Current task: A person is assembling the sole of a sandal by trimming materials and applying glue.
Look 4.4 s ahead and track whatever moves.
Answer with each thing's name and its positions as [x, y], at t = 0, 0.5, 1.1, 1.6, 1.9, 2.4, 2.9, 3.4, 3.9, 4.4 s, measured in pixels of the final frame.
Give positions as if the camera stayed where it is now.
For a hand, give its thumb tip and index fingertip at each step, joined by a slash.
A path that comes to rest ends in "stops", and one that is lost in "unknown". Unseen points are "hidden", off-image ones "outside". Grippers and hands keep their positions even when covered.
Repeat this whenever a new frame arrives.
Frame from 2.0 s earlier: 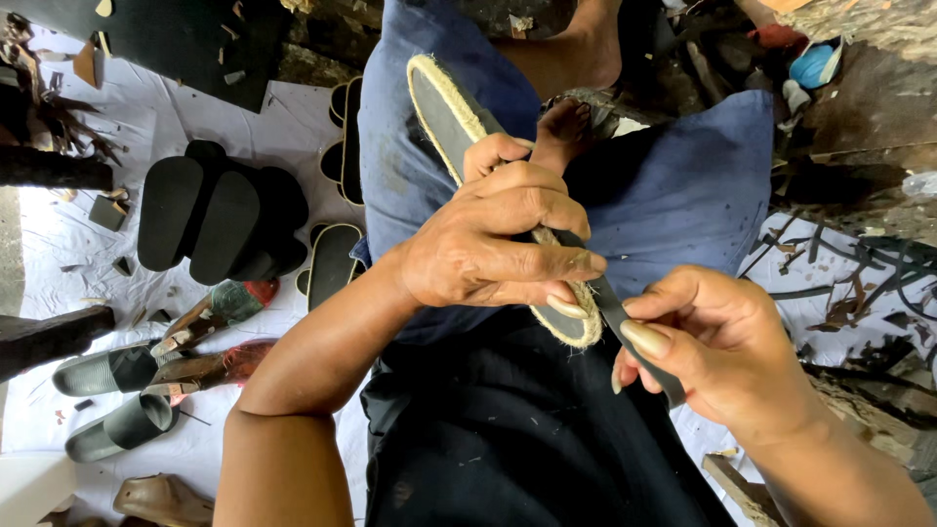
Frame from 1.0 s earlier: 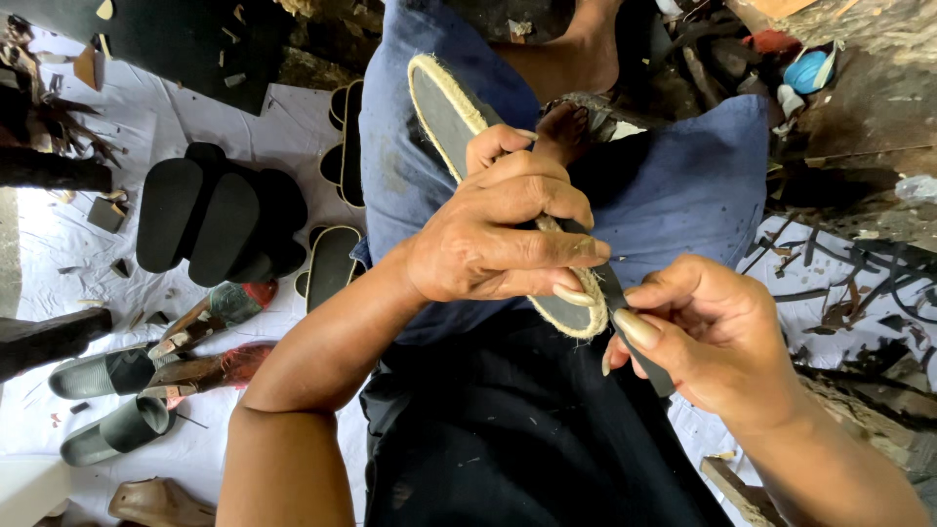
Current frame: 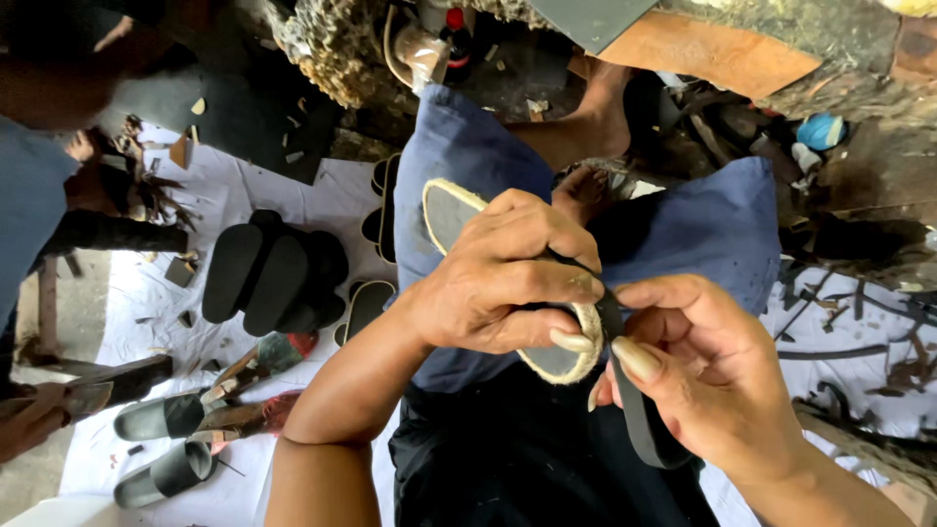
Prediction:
black sandal sole with braided rope trim: [512, 281] [510, 290] [502, 296] [497, 294] [597, 340] [575, 332] [577, 327] [575, 320] [563, 311] [545, 301]
long black rubber strip: [621, 359] [623, 369] [612, 381] [601, 379] [676, 363] [652, 350] [643, 359] [631, 358] [623, 334] [611, 326]
left hand: [566, 332]/[598, 295] [561, 348]/[587, 314] [549, 355]/[571, 315] [549, 344]/[577, 304] [597, 322]/[610, 273] [593, 322]/[616, 282] [594, 327]/[611, 279] [590, 325]/[603, 277] [582, 289]/[603, 265] [560, 302]/[583, 264]
right hand: [630, 356]/[621, 305] [632, 363]/[618, 332] [621, 380]/[613, 357] [605, 373]/[610, 346] [672, 334]/[668, 298] [659, 359]/[642, 304] [653, 352]/[644, 339] [639, 359]/[637, 334] [635, 345]/[620, 306] [624, 332]/[618, 319]

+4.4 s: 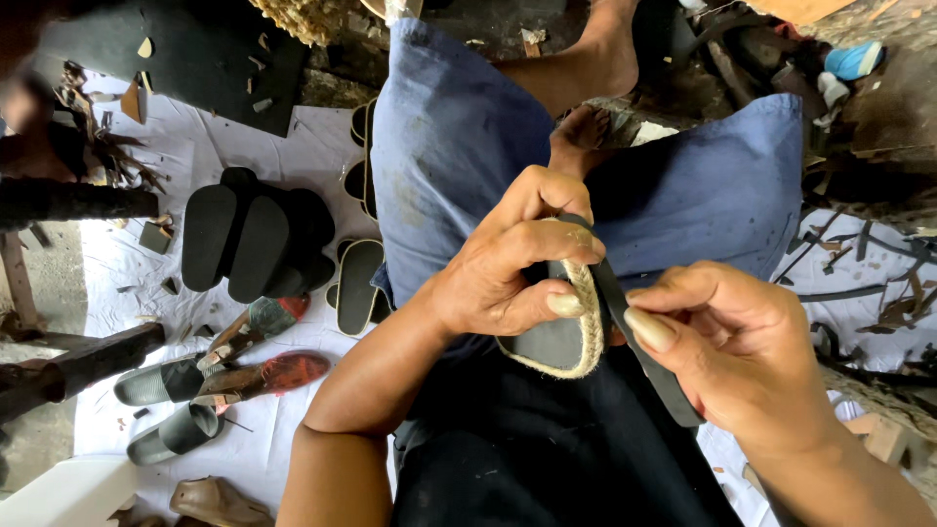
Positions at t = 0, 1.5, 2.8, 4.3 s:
black sandal sole with braided rope trim: [552, 297] [490, 268] [449, 249] [460, 231]
long black rubber strip: [627, 315] [551, 259] [506, 244] [520, 245]
left hand: [571, 301]/[598, 251] [498, 245]/[511, 204] [441, 215]/[462, 191] [464, 258]/[483, 212]
right hand: [641, 322]/[635, 307] [557, 280]/[543, 229] [498, 250]/[493, 200] [527, 255]/[523, 228]

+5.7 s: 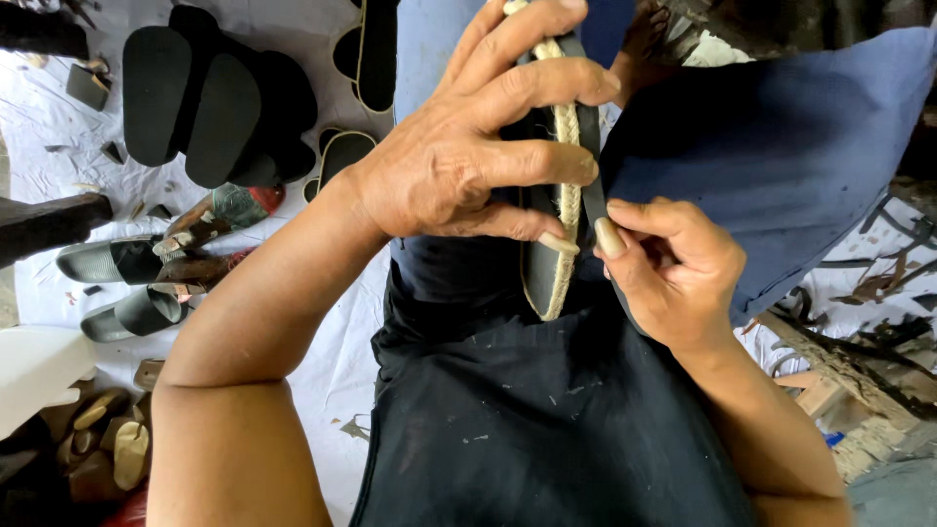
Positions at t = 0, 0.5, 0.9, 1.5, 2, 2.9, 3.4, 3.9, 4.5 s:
black sandal sole with braided rope trim: [550, 161] [557, 157] [571, 149] [559, 143] [564, 159] [553, 183] [556, 178] [565, 178] [545, 196]
long black rubber strip: [597, 217] [589, 215] [591, 211] [581, 219] [564, 235] [579, 239] [578, 239] [594, 236] [587, 294]
left hand: [559, 246]/[591, 175] [563, 249]/[594, 174] [567, 244]/[607, 180] [551, 275]/[613, 166] [554, 289]/[580, 188] [544, 291]/[592, 177] [560, 294]/[593, 175] [574, 284]/[618, 156] [553, 325]/[581, 272]
right hand: [603, 235]/[613, 215] [591, 240]/[602, 221] [593, 243]/[608, 217] [588, 254]/[593, 219] [570, 271]/[580, 228] [582, 273]/[592, 256] [578, 275]/[585, 264] [593, 266]/[605, 250] [606, 335]/[602, 294]

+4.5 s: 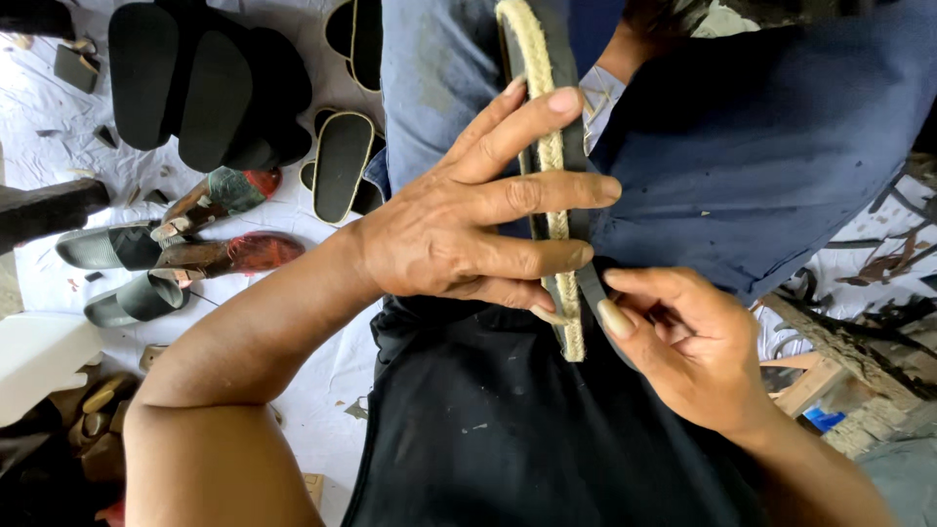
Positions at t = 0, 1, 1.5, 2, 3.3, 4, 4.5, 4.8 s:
black sandal sole with braided rope trim: [545, 176] [565, 186] [568, 194] [569, 199] [587, 214] [605, 212] [615, 195] [611, 197]
long black rubber strip: [589, 278] [596, 290] [605, 313] [600, 314] [631, 335] [650, 330] [682, 341] [681, 343]
left hand: [553, 310]/[583, 255] [568, 326]/[600, 293] [582, 371]/[595, 295] [582, 370]/[596, 294] [603, 372]/[645, 273] [627, 376]/[666, 254] [636, 367]/[679, 224] [639, 372]/[684, 221]
right hand: [608, 320]/[604, 278] [603, 323]/[615, 305] [620, 352]/[621, 323] [604, 355]/[611, 331] [654, 384]/[654, 347] [657, 381]/[671, 351] [699, 392]/[713, 362] [686, 395]/[706, 363]

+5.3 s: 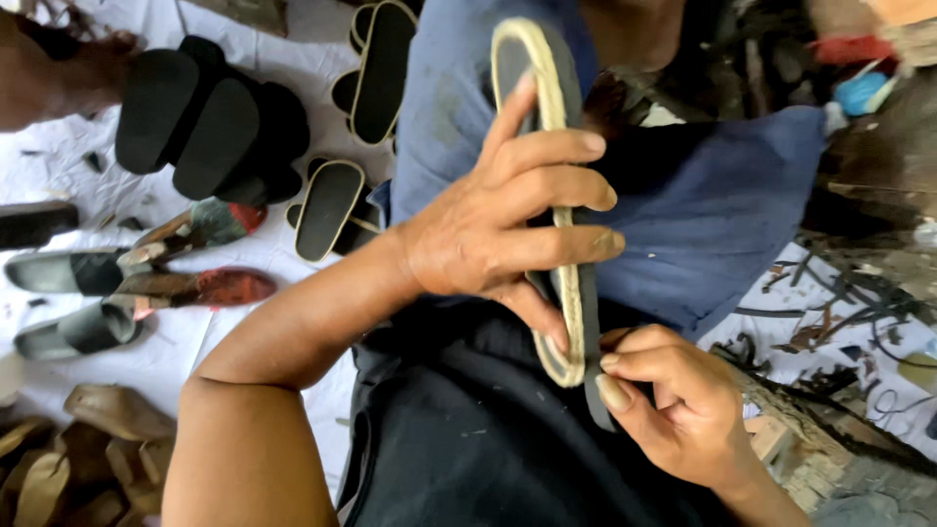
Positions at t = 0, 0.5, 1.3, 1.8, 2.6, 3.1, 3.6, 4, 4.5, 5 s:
black sandal sole with braided rope trim: [548, 202] [541, 221] [528, 221] [528, 223] [518, 227] [573, 219] [597, 220] [600, 219] [629, 207] [684, 186]
long black rubber strip: [593, 344] [563, 350] [550, 320] [548, 287] [536, 353] [632, 354] [643, 356] [645, 351] [691, 337] [765, 310]
left hand: [555, 348]/[614, 247] [523, 371]/[525, 308] [523, 335]/[517, 275] [516, 262]/[512, 252] [518, 352]/[568, 311] [589, 383]/[628, 275] [614, 373]/[641, 267] [621, 367]/[646, 264] [665, 358]/[688, 240] [733, 299]/[775, 191]
right hand: [608, 376]/[614, 354] [564, 360]/[577, 338] [557, 321]/[563, 316] [564, 258]/[559, 260] [576, 332]/[553, 299] [665, 410]/[650, 334] [660, 389]/[661, 360] [657, 389]/[662, 364] [695, 369]/[710, 339] [787, 339]/[779, 277]

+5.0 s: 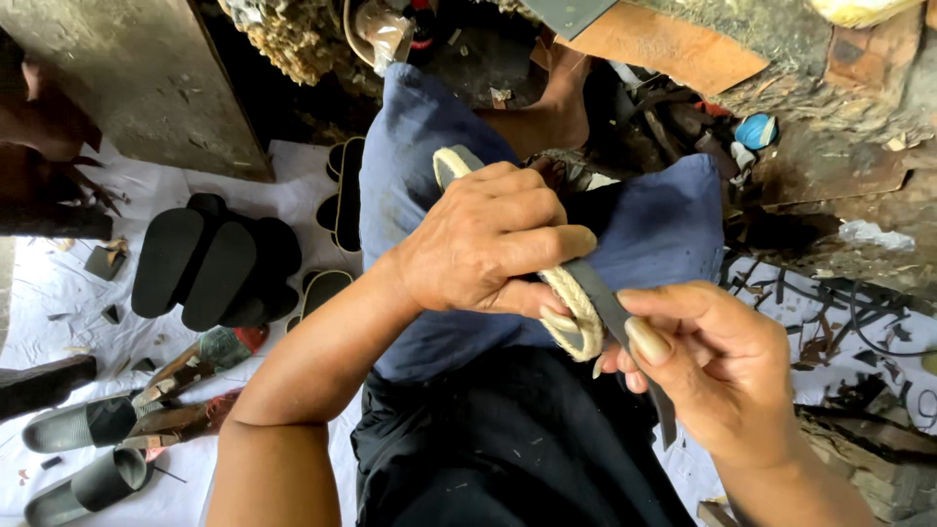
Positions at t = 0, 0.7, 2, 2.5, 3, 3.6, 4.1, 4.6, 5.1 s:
black sandal sole with braided rope trim: [520, 252] [521, 247] [541, 254] [524, 251] [531, 278] [447, 269] [436, 264] [433, 260] [420, 249]
long black rubber strip: [621, 325] [613, 333] [626, 316] [617, 322] [622, 292] [524, 276] [510, 279] [495, 275] [480, 253]
left hand: [560, 319]/[587, 243] [557, 295]/[577, 227] [549, 267]/[579, 235] [534, 263]/[566, 227] [545, 215]/[560, 183] [454, 202]/[466, 188] [445, 203]/[453, 182] [438, 195]/[449, 179] [418, 192]/[430, 169]
right hand: [640, 343]/[624, 299] [618, 346]/[622, 329] [613, 280]/[607, 274] [594, 296]/[598, 279] [592, 241]/[600, 228] [518, 239]/[515, 225] [502, 241]/[506, 228] [486, 232]/[497, 223] [472, 237]/[475, 216]

